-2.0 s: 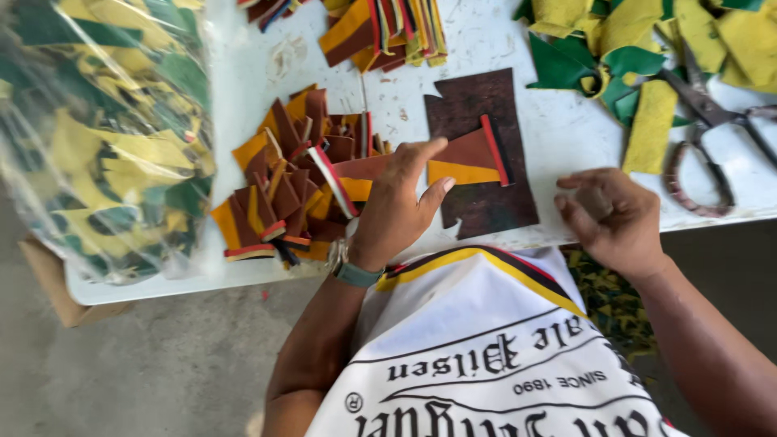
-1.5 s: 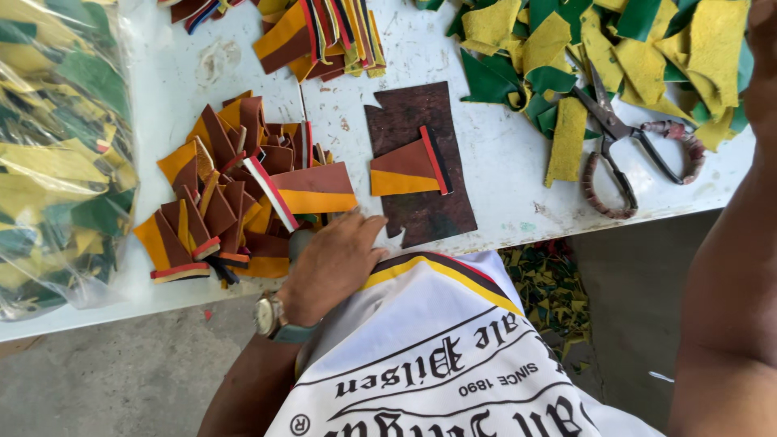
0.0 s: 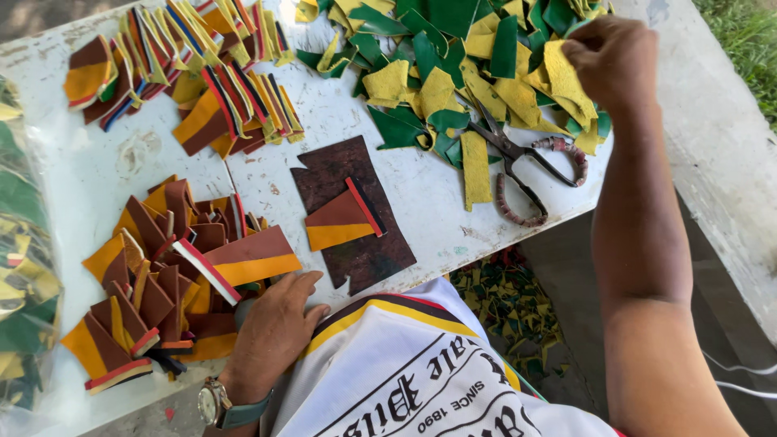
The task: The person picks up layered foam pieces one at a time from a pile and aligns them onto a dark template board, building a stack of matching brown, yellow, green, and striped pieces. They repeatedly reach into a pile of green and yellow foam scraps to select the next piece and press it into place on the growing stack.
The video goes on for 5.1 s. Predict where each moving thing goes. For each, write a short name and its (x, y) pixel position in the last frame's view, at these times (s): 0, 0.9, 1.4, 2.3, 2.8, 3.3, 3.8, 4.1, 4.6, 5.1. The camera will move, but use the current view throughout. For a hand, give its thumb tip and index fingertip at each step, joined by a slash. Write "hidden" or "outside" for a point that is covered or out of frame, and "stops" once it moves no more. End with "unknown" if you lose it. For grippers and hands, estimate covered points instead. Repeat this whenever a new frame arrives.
small green foam scrap: hidden (411, 175) (389, 197) (397, 197) (463, 166) stops
tapered green foam scrap with yellow back: hidden hidden hidden hidden hidden (392, 85) (417, 130) (370, 157) (365, 150) (383, 189)
left hand: (327, 310)/(318, 274) (347, 296)/(340, 266) (356, 294)/(346, 259) (351, 294)/(343, 258) (351, 295)/(344, 256) (349, 295)/(342, 261) (388, 140)/(362, 101) (378, 154)/(351, 115) (349, 127)/(349, 126) (365, 213)/(358, 200)
right hand: (566, 43)/(569, 33) (425, 161)/(417, 149) (396, 181)/(396, 169) (406, 181)/(407, 169) (480, 124)/(486, 113) (393, 92)/(402, 65) (439, 136)/(429, 142) (390, 135)/(413, 84) (388, 198)/(391, 152) (399, 218)/(384, 185)

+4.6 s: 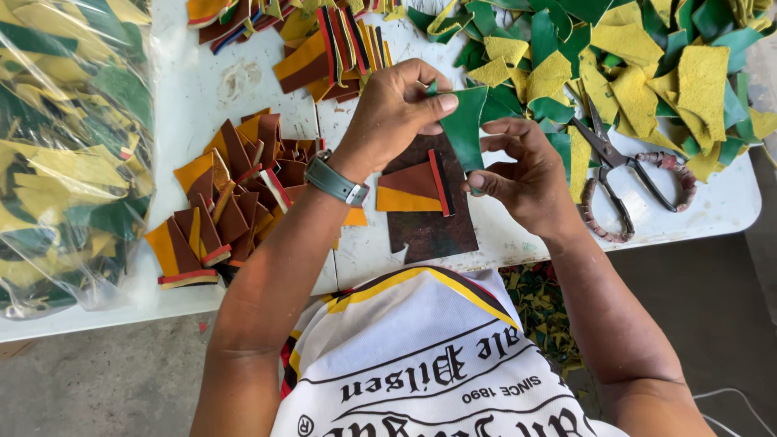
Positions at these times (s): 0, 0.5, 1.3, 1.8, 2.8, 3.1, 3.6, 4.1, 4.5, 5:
brown and yellow foam piece with red and black stripe: (416, 188) (430, 195) (422, 192) (406, 190) (406, 190) (406, 190) (405, 192) (402, 194) (400, 193) (407, 193)
tapered green foam scrap with yellow back: (463, 124) (465, 168) (466, 162) (472, 163) (458, 185) (455, 184) stops
left hand: (455, 96)/(452, 95) (441, 188)/(437, 174) (438, 193)/(437, 167) (451, 140)/(449, 134) (446, 151)/(437, 142) (443, 152)/(439, 149) (404, 208)/(420, 176) (403, 198)/(419, 174) (401, 195)/(425, 169) (394, 185)/(435, 181)
right hand: (473, 178)/(488, 131) (474, 202)/(466, 165) (472, 200)/(469, 155) (484, 198)/(485, 172) (462, 218)/(456, 190) (457, 221)/(447, 185) (455, 226)/(447, 186) (449, 213)/(443, 182) (451, 209)/(443, 182) (449, 210)/(434, 147)

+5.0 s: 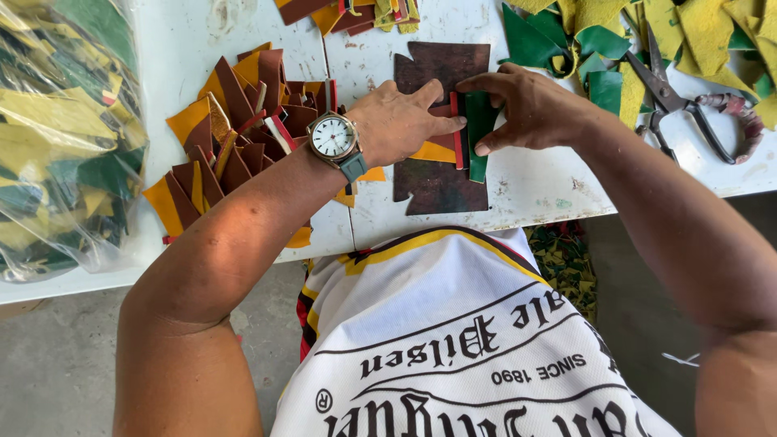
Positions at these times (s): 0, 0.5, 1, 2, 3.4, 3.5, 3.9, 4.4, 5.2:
brown and yellow foam piece with red and black stripe: (437, 136) (443, 130) (464, 124) (418, 100) (381, 122) (381, 106) (375, 95) outside outside
tapered green foam scrap with yellow back: (480, 129) (474, 124) (478, 93) (419, 66) (372, 72) (373, 72) (375, 80) outside outside
left hand: (417, 129)/(462, 124) (448, 130)/(444, 99) (448, 106)/(437, 91) (400, 83)/(382, 80) (387, 106)/(386, 94) (380, 100)/(373, 89) (364, 92)/(368, 66) outside outside
right hand: (477, 157)/(461, 85) (463, 166)/(469, 79) (498, 105)/(479, 65) (450, 88)/(429, 71) (415, 104)/(395, 86) (410, 94)/(400, 84) (387, 99)/(394, 106) (315, 37)/outside (389, 99)/(371, 53)

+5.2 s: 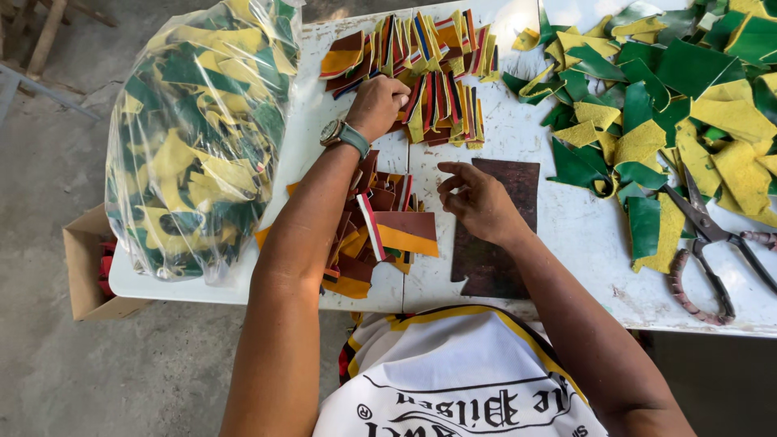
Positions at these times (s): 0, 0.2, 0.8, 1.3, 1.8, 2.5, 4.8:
brown and yellow foam piece with red and white stripe: (401, 232) (401, 232) (392, 217) (550, 214) (501, 221) (492, 225) (488, 229)
left hand: (413, 92)/(413, 86) (402, 86)/(403, 76) (364, 212)/(354, 203) (499, 248)/(497, 217) (479, 210)/(479, 201) (472, 214)/(467, 200) (465, 211)/(457, 186)
right hand: (450, 202)/(441, 167) (454, 203)/(441, 175) (448, 215)/(455, 209) (534, 236)/(536, 219) (535, 301)/(537, 276) (529, 305)/(529, 282) (627, 79)/(647, 62)

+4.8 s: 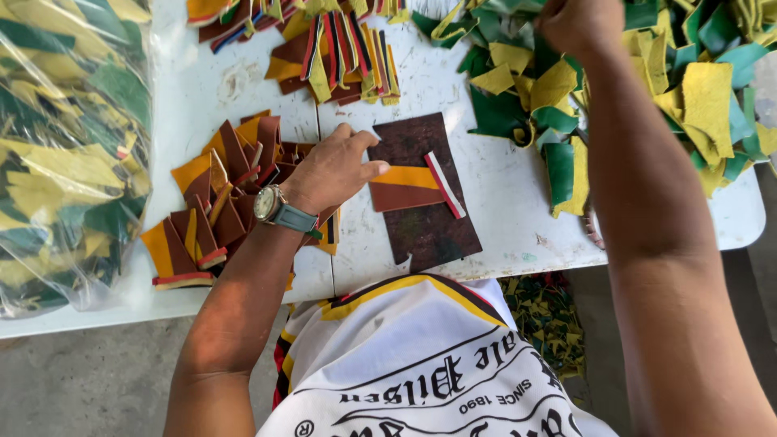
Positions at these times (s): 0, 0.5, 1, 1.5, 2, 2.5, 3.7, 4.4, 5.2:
rounded green foam strip: hidden (466, 186) (460, 190) (460, 190) (460, 190) (460, 190) (447, 197) (444, 199) (443, 206)
left hand: (387, 172)/(375, 145) (398, 217)/(384, 155) (400, 210)/(386, 156) (371, 139)/(374, 117) (367, 139)/(372, 125) (389, 162)/(377, 129) (399, 221)/(395, 169) (398, 219)/(395, 167) (393, 216)/(390, 170)
right hand: (531, 15)/outside (479, 179)/(478, 168) (480, 179)/(480, 171) (493, 158)/(490, 149) (490, 161)/(487, 152) (488, 169)/(484, 159) (457, 199)/(447, 185) (462, 197)/(455, 182) (447, 202)/(440, 172)

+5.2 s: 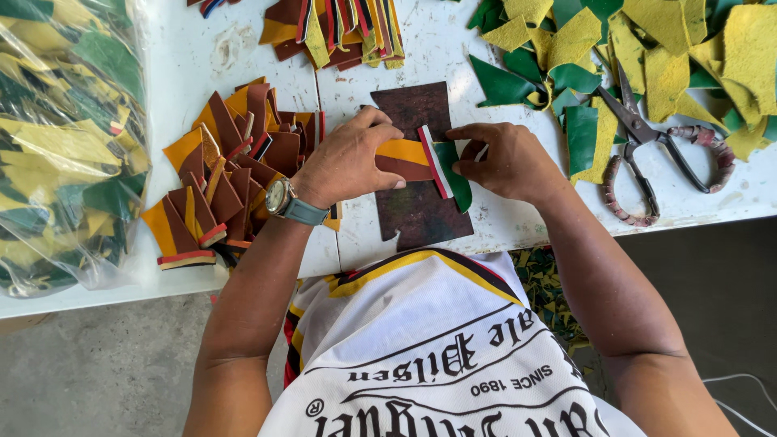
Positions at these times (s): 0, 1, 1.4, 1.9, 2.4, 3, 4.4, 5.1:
brown and yellow foam piece with red and white stripe: (409, 160) (402, 156) (408, 161) (410, 161) (418, 157) (425, 158) stops
rounded green foam strip: (454, 175) (461, 173) (461, 173) (461, 173) (461, 173) (514, 163) (475, 167) (475, 167)
left hand: (400, 187)/(397, 138) (345, 104)/(333, 54) (401, 196)/(392, 133) (402, 188)/(397, 136) (412, 186)/(405, 135) (420, 184)/(416, 135) (427, 171)/(422, 123) (431, 178)/(455, 168)
right hand: (458, 170)/(451, 138) (500, 115)/(493, 112) (518, 158)/(510, 143) (512, 158)/(504, 142) (488, 163)/(485, 133) (521, 137)/(520, 131) (497, 137)/(495, 120) (474, 247)/(459, 210)

